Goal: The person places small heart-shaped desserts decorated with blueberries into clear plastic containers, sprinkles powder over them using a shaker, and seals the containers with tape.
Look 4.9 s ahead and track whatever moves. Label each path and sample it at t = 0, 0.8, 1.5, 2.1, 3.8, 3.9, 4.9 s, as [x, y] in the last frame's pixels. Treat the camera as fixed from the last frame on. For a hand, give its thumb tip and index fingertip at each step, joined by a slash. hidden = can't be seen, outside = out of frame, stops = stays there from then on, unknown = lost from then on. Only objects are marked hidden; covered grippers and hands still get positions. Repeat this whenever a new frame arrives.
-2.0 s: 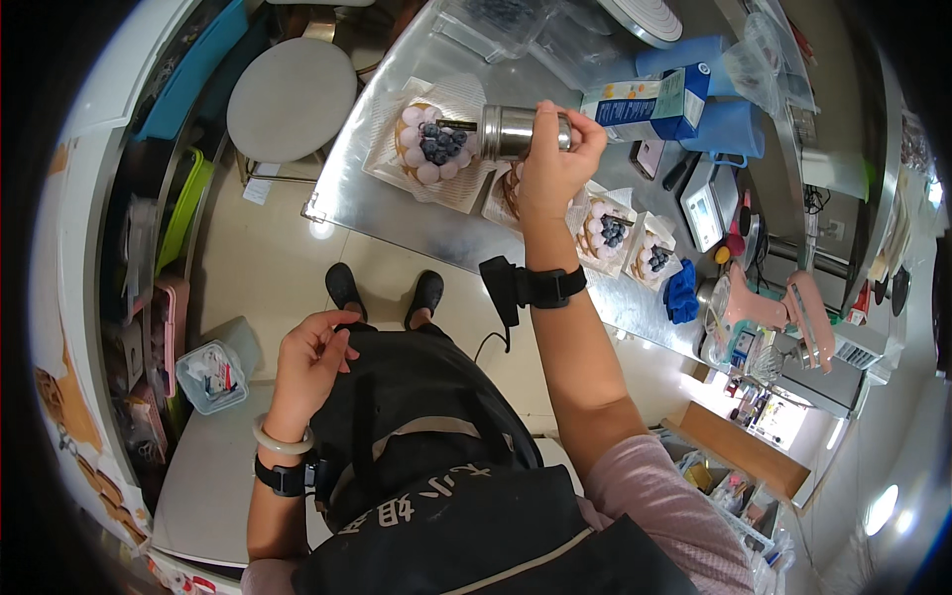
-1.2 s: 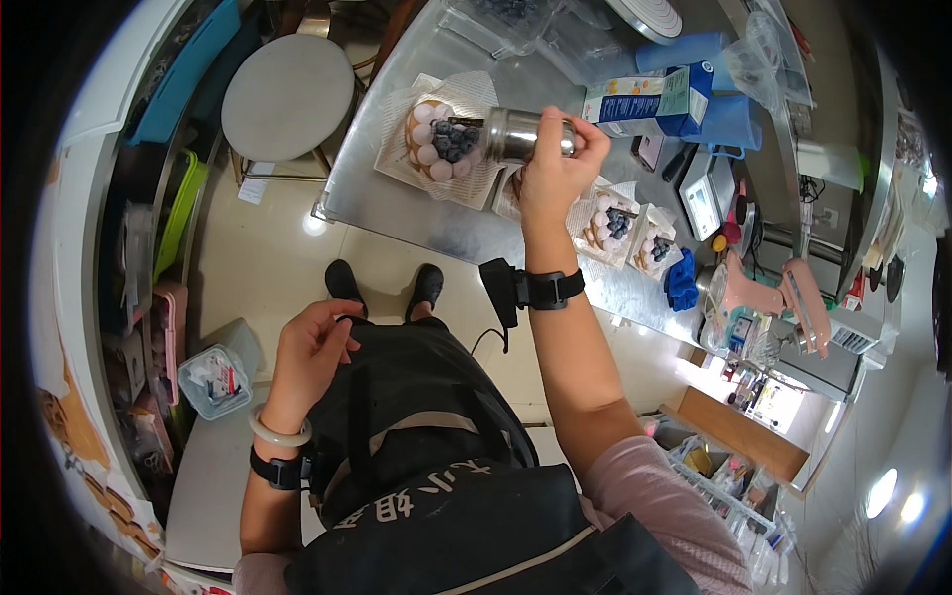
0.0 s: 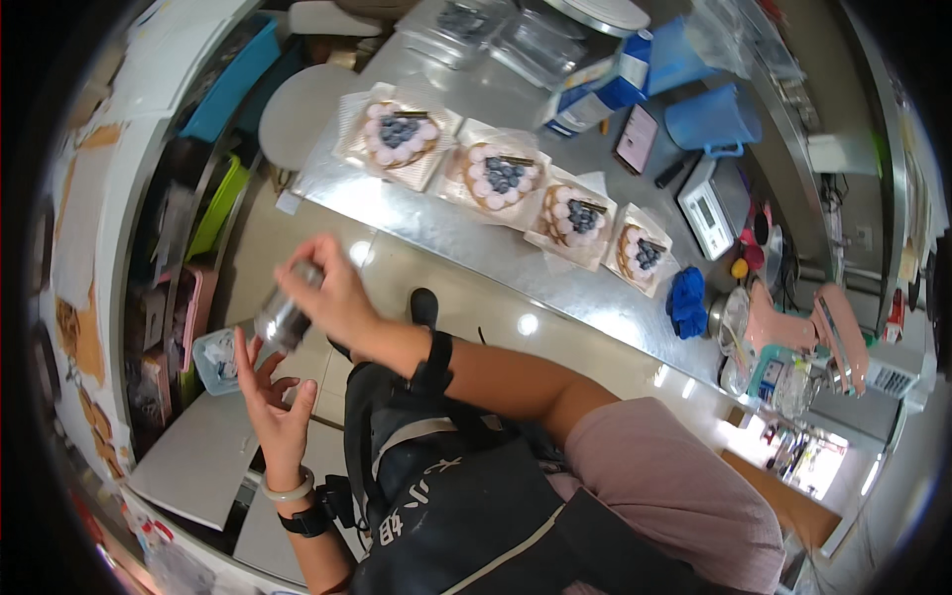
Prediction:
metal powder shaker: [290, 308] [236, 493] hidden hidden hidden hidden hidden
left hand: [306, 376]/[249, 332] [239, 490]/[240, 502] [254, 482]/[255, 482] [260, 394]/[262, 403] [495, 291]/[488, 283] [498, 294]/[490, 284] [500, 53]/[500, 16]
right hand: [285, 276]/[303, 259] [224, 415]/[242, 418] [400, 351]/[409, 351] [683, 323]/[698, 328] [611, 393]/[604, 410] [615, 391]/[608, 406] [658, 144]/[701, 124]

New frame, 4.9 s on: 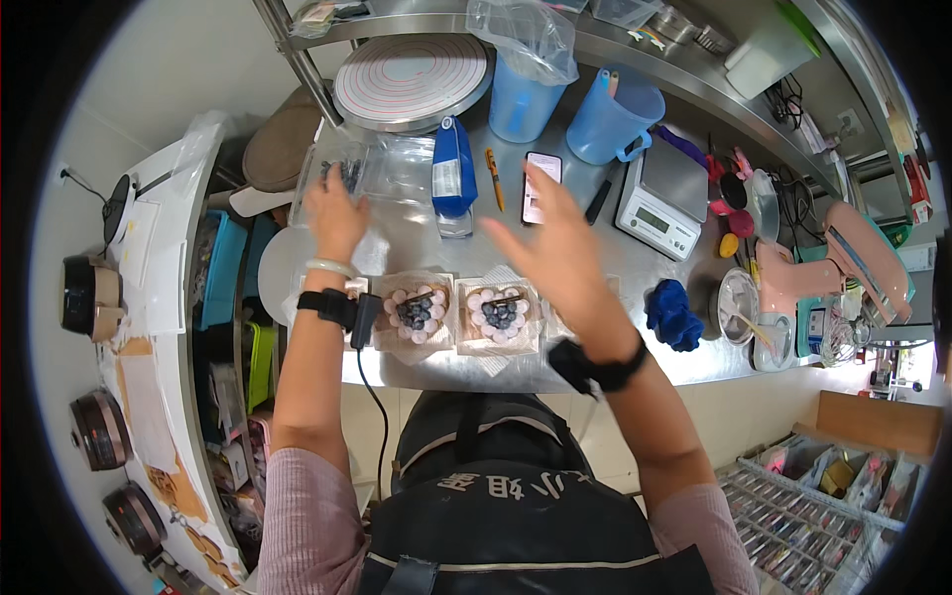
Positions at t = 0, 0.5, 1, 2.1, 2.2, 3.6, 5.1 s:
blue and white carton: [454, 176] [485, 159] [485, 171] stops
clear plastic lid: hidden hidden hidden [685, 286] [677, 284] [572, 303] [583, 316]
clear plastic lid: [402, 168] [402, 168] [414, 168] [670, 354] [667, 353] [675, 290] [675, 290]
left hand: [367, 200]/[348, 170] [383, 207]/[372, 171] [405, 214]/[408, 206] [687, 316]/[658, 299] [682, 311]/[653, 296] [546, 301]/[531, 286] [560, 314]/[537, 298]
right hand: [505, 227]/[542, 172] [480, 173]/[509, 117] [500, 252]/[527, 214] [705, 301]/[701, 299] [702, 296]/[697, 293] [608, 306]/[610, 297] [617, 315]/[618, 306]

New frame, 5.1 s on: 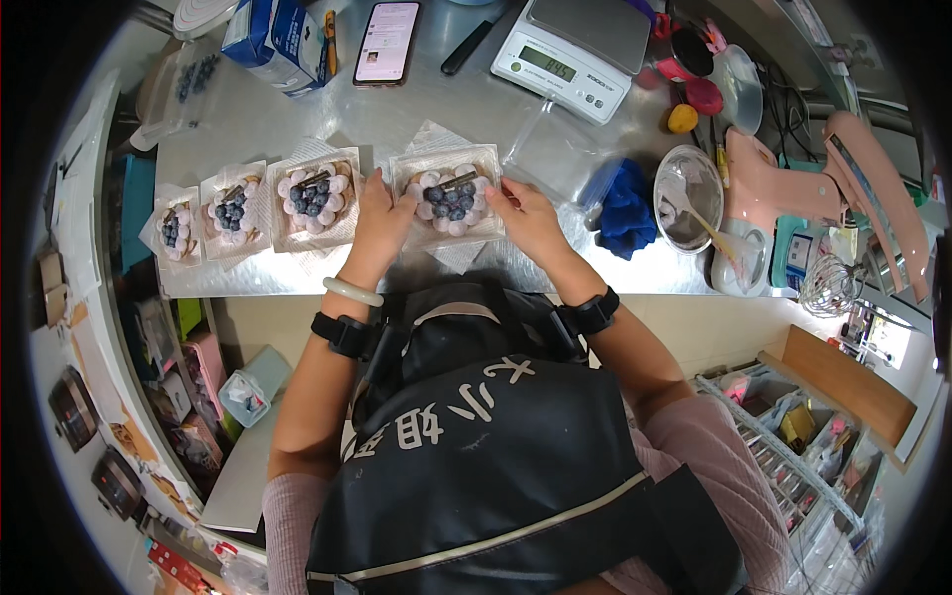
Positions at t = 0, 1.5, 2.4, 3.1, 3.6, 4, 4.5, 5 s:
blueberry heart dessert on tray: [449, 198] [455, 222] [455, 201] [453, 176] [456, 139] stops
blueberry heart dessert on tray: [314, 198] [314, 198] [314, 198] [314, 198] [314, 198] [314, 198] [321, 197] [337, 214]
clear plastic lid: [449, 193] [455, 219] [455, 198] [453, 173] [456, 136] stops
clear plastic lid: hidden hidden hidden [571, 150] [631, 119] [665, 78] [388, 251] [379, 278]
left hand: [409, 192]/[389, 175] [416, 186]/[416, 177] [405, 177]/[404, 166] [439, 225]/[401, 161] [307, 245]/[305, 246] [285, 248]/[280, 247] [292, 247]/[279, 246] [321, 273]/[315, 265]
right hand: [488, 190]/[502, 180] [507, 256]/[499, 252] [416, 260]/[415, 261] [579, 188]/[582, 183] [634, 167]/[634, 153] [675, 158]/[670, 137] [433, 183]/[423, 165] [365, 238]/[355, 210]

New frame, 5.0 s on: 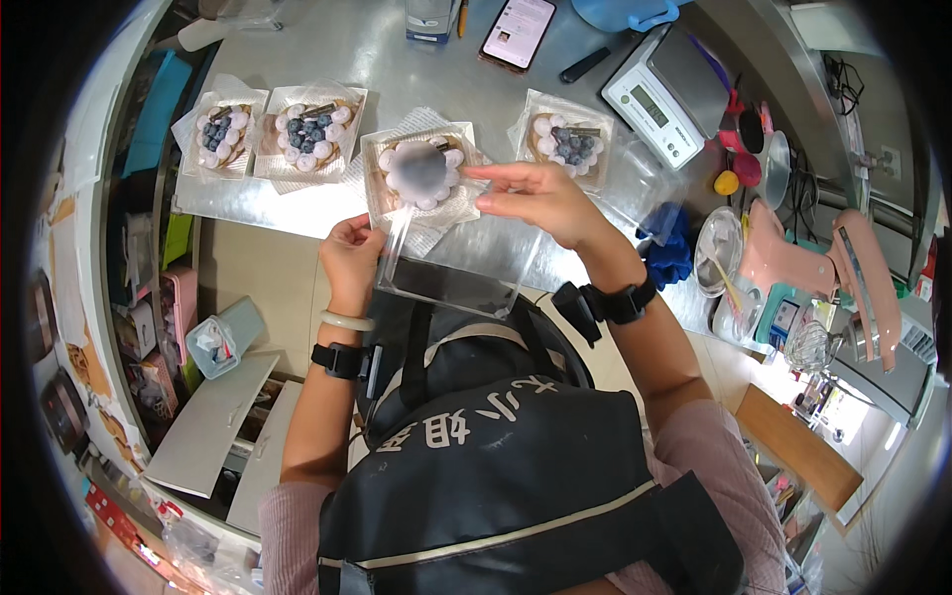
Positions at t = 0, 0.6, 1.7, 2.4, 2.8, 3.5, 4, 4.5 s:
blueberry heart dessert on tray: [419, 174] [422, 186] [422, 207] [425, 211] [419, 206] [437, 140] [461, 107] [461, 107]
clear plastic lid: [458, 250] [424, 191] [421, 204] [425, 209] [420, 204] [438, 137] [462, 106] [462, 106]
clear plastic lid: hidden hidden hidden hidden hidden hidden [641, 191] [669, 190]
left hand: [379, 229]/[371, 219] [370, 204]/[365, 189] [380, 182]/[354, 165] [369, 185]/[371, 176] [361, 186]/[367, 176] [395, 165]/[378, 142] [401, 135]/[381, 116] [269, 189]/[275, 189]
right hand: [482, 206]/[470, 176] [462, 164]/[486, 144] [459, 164]/[466, 155] [484, 227]/[481, 219] [476, 242]/[467, 234] [481, 191]/[476, 190] [630, 229]/[636, 223] [678, 218]/[678, 214]

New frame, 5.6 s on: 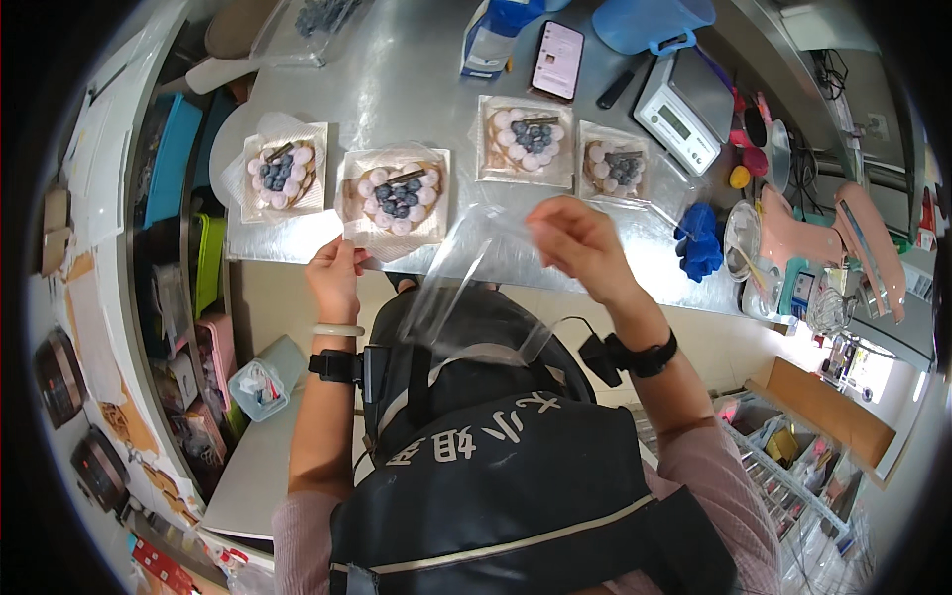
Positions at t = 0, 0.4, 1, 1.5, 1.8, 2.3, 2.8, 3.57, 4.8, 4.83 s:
blueberry heart dessert on tray: [396, 195] [398, 205] [398, 205] [398, 205] [398, 205] [401, 208] [399, 208] [404, 208] [402, 231] [401, 229]
clear plastic lid: [479, 286] [407, 282] [404, 218] [395, 219] [402, 215] [401, 211] [399, 208] [404, 207] [401, 231] [401, 230]
left hand: [346, 240]/[350, 235] [354, 283]/[346, 248] [352, 221]/[341, 199] [319, 223]/[310, 203] [348, 221]/[337, 200] [358, 205]/[341, 193] [351, 193]/[342, 190] [366, 183]/[346, 162] [352, 210]/[352, 195] [351, 210]/[351, 195]
right hand: [539, 228]/[532, 219] [406, 213]/[409, 212] [448, 193]/[452, 188] [426, 201]/[443, 185] [447, 206]/[467, 194] [438, 195]/[465, 185] [432, 186]/[453, 178] [437, 202]/[463, 186] [459, 222]/[458, 219] [459, 236]/[458, 231]

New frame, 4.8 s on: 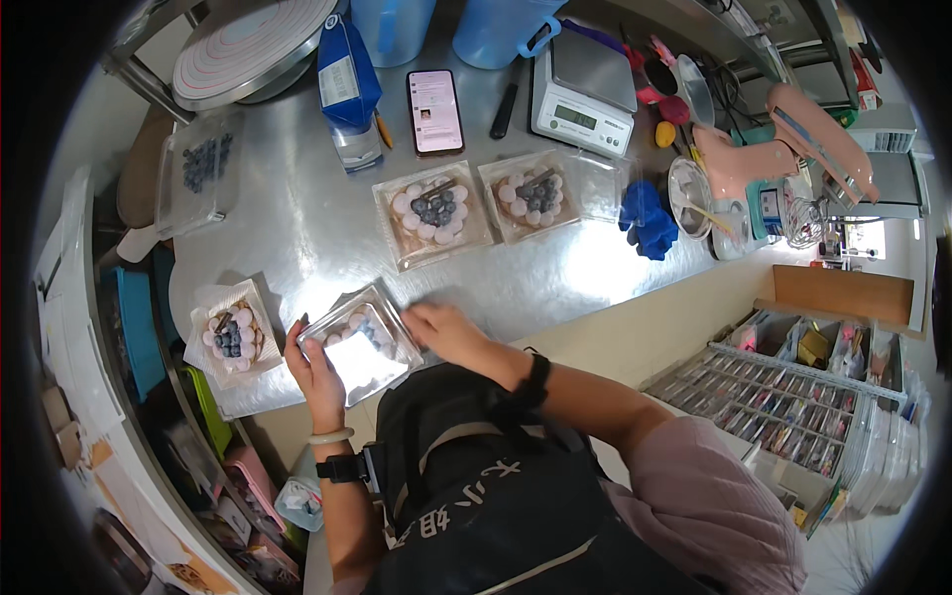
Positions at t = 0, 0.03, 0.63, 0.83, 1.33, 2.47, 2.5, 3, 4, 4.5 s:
blueberry heart dessert on tray: [359, 344] [358, 342] [356, 348] [359, 351] [420, 234] [451, 210] stops
clear plastic lid: [359, 344] [358, 342] [356, 347] [359, 350] [422, 231] [450, 206] stops
clear plastic lid: [599, 187] [599, 187] [599, 187] [599, 187] [599, 187] [279, 386] [258, 380] [255, 334] [277, 323] [263, 328]
left hand: [308, 340]/[303, 324] [307, 341]/[303, 324] [300, 349]/[295, 337] [293, 353]/[287, 339] [354, 211]/[343, 203] [208, 398]/[203, 368] [202, 395]/[199, 368] [197, 356]/[201, 342] unknown
right hand: [406, 314]/[405, 309] [412, 327]/[410, 320] [418, 355]/[412, 348] [423, 360]/[415, 348] [603, 226]/[605, 204] [260, 326]/[262, 321] [255, 323]/[261, 316] [249, 303]/[270, 285] [296, 291]/[296, 285] [295, 293]/[295, 286]

